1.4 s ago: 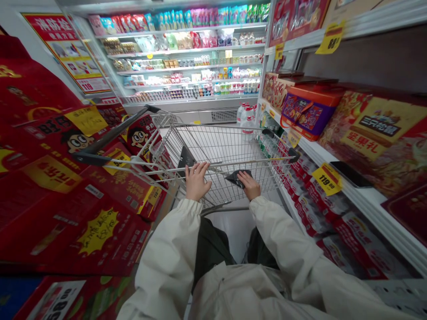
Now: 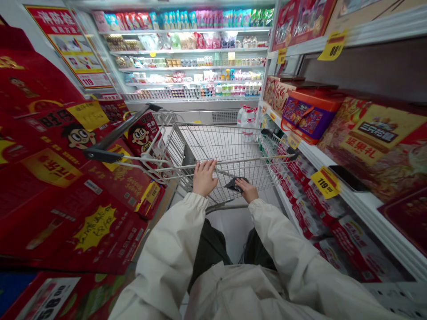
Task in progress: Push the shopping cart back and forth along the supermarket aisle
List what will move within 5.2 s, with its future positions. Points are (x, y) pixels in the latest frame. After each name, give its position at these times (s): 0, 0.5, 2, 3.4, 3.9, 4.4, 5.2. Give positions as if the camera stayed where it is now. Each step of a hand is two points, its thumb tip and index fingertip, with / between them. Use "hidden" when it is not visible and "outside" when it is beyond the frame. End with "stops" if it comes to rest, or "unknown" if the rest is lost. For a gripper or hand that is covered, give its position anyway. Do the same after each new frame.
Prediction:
metal wire shopping cart: (210, 158) (211, 158) (217, 160) (221, 161) stops
dark gray cloth: (236, 184) (234, 186) (224, 178) (221, 183) (217, 181) (222, 190) (219, 184)
left hand: (214, 177)/(217, 161) (207, 181)/(209, 162) (204, 182)/(207, 164) (203, 184)/(205, 165) (198, 185)/(205, 165) (194, 189)/(200, 170) (199, 188)/(198, 168)
right hand: (244, 188)/(233, 181) (241, 190)/(230, 183) (234, 186)/(222, 177) (229, 188)/(217, 183) (221, 186)/(211, 181) (227, 190)/(217, 189) (232, 188)/(218, 181)

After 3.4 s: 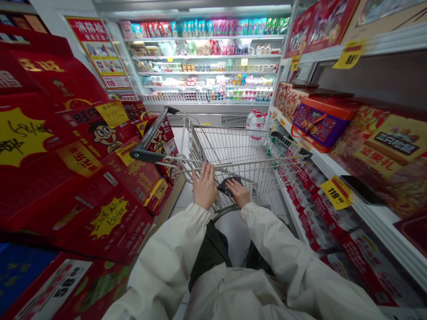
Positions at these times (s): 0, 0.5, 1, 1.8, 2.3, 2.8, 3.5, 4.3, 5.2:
metal wire shopping cart: (230, 162) (231, 162) (231, 161) (231, 162) (233, 162) (236, 161) (236, 161) (237, 161) (238, 157)
dark gray cloth: (228, 184) (225, 182) (229, 191) (227, 184) (214, 176) (220, 183) (220, 183) (215, 175) (202, 159)
left hand: (212, 183)/(214, 165) (207, 183)/(215, 165) (203, 188)/(210, 169) (208, 187)/(208, 168) (200, 191)/(199, 169) (206, 188)/(203, 166) (208, 185)/(209, 166) (201, 180)/(201, 157) (178, 170)/(178, 144)
right hand: (236, 190)/(224, 183) (228, 186)/(218, 181) (234, 192)/(224, 190) (238, 189)/(225, 182) (220, 183)/(208, 177) (227, 190)/(216, 183) (227, 191)/(216, 184) (223, 183)/(211, 174) (209, 168)/(196, 163)

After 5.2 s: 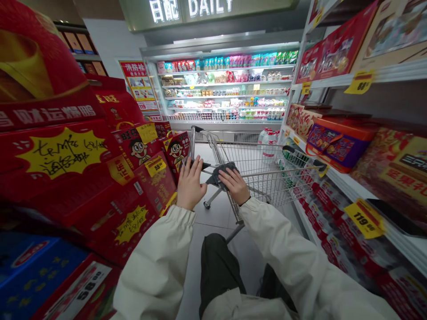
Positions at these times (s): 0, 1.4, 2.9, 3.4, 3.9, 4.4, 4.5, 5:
metal wire shopping cart: (257, 172) (257, 172) (255, 170) (248, 170) (250, 167) (249, 165) stops
dark gray cloth: (222, 173) (236, 176) (271, 161) (275, 161) (290, 157) (299, 157) stops
left hand: (202, 182)/(203, 159) (209, 168)/(206, 158) (241, 164)/(239, 155) (248, 167)/(245, 157) (275, 169)/(268, 159) (290, 167)/(280, 157) (291, 165)/(281, 157) (277, 169)/(285, 154)
right hand: (228, 182)/(217, 176) (244, 185)/(233, 177) (274, 167)/(273, 157) (277, 166)/(277, 157) (293, 162)/(291, 155) (305, 163)/(300, 153) (307, 164)/(303, 152) (309, 161)/(302, 148)

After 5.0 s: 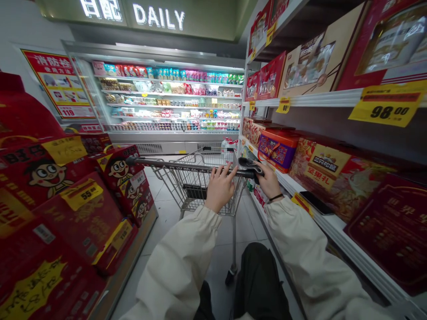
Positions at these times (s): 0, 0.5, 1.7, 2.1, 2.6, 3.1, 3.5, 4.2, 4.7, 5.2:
metal wire shopping cart: (204, 183) (205, 184) (211, 181) (217, 181) stops
dark gray cloth: (248, 167) (250, 172) (262, 166) (265, 166) (252, 164) (232, 165) (223, 167) (183, 172) (192, 175) (246, 170)
left hand: (232, 183)/(238, 168) (213, 180)/(218, 164) (230, 181)/(236, 165) (218, 179)/(218, 162) (193, 181)/(194, 163) (181, 184)/(183, 166) (185, 185)/(186, 166) (167, 191)/(171, 172) (163, 191)/(171, 170) (166, 189)/(171, 167)
right hand: (258, 172)/(251, 161) (260, 186)/(247, 170) (267, 176)/(264, 161) (272, 179)/(268, 161) (259, 178)/(256, 159) (242, 180)/(235, 160) (231, 180)/(223, 162) (181, 182)/(173, 168) (194, 184)/(182, 175) (253, 179)/(245, 168)

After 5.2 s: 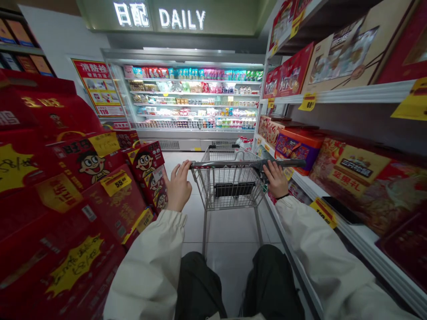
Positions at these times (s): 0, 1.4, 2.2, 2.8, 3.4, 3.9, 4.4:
dark gray cloth: (263, 169) (251, 162) (257, 160) (270, 162) (236, 167) stops
left hand: (186, 182)/(191, 162) (193, 180)/(191, 161) (235, 175)/(236, 159) (229, 171)/(228, 160) (223, 177)/(228, 161) (221, 179)/(228, 162) (220, 181)/(228, 162)
right hand: (271, 178)/(262, 167) (258, 168)/(251, 158) (269, 168)/(263, 154) (279, 171)/(270, 157) (237, 179)/(236, 172) (241, 146)/(240, 151) (243, 146)/(243, 153)

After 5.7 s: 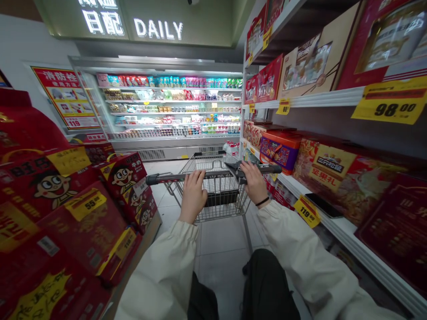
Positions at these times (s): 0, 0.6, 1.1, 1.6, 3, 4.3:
metal wire shopping cart: (213, 188) (212, 187) (214, 187) (214, 187) (219, 190) (223, 190)
dark gray cloth: (240, 171) (259, 170) (258, 171) (254, 175) (239, 171) (218, 179)
left hand: (201, 189)/(206, 171) (203, 190)/(206, 172) (206, 191)/(207, 171) (205, 192)/(206, 172) (178, 199)/(177, 175) (182, 196)/(179, 178)
right hand: (248, 181)/(238, 165) (271, 181)/(263, 165) (262, 185)/(262, 167) (265, 188)/(257, 170) (246, 180)/(241, 164) (229, 187)/(214, 179)

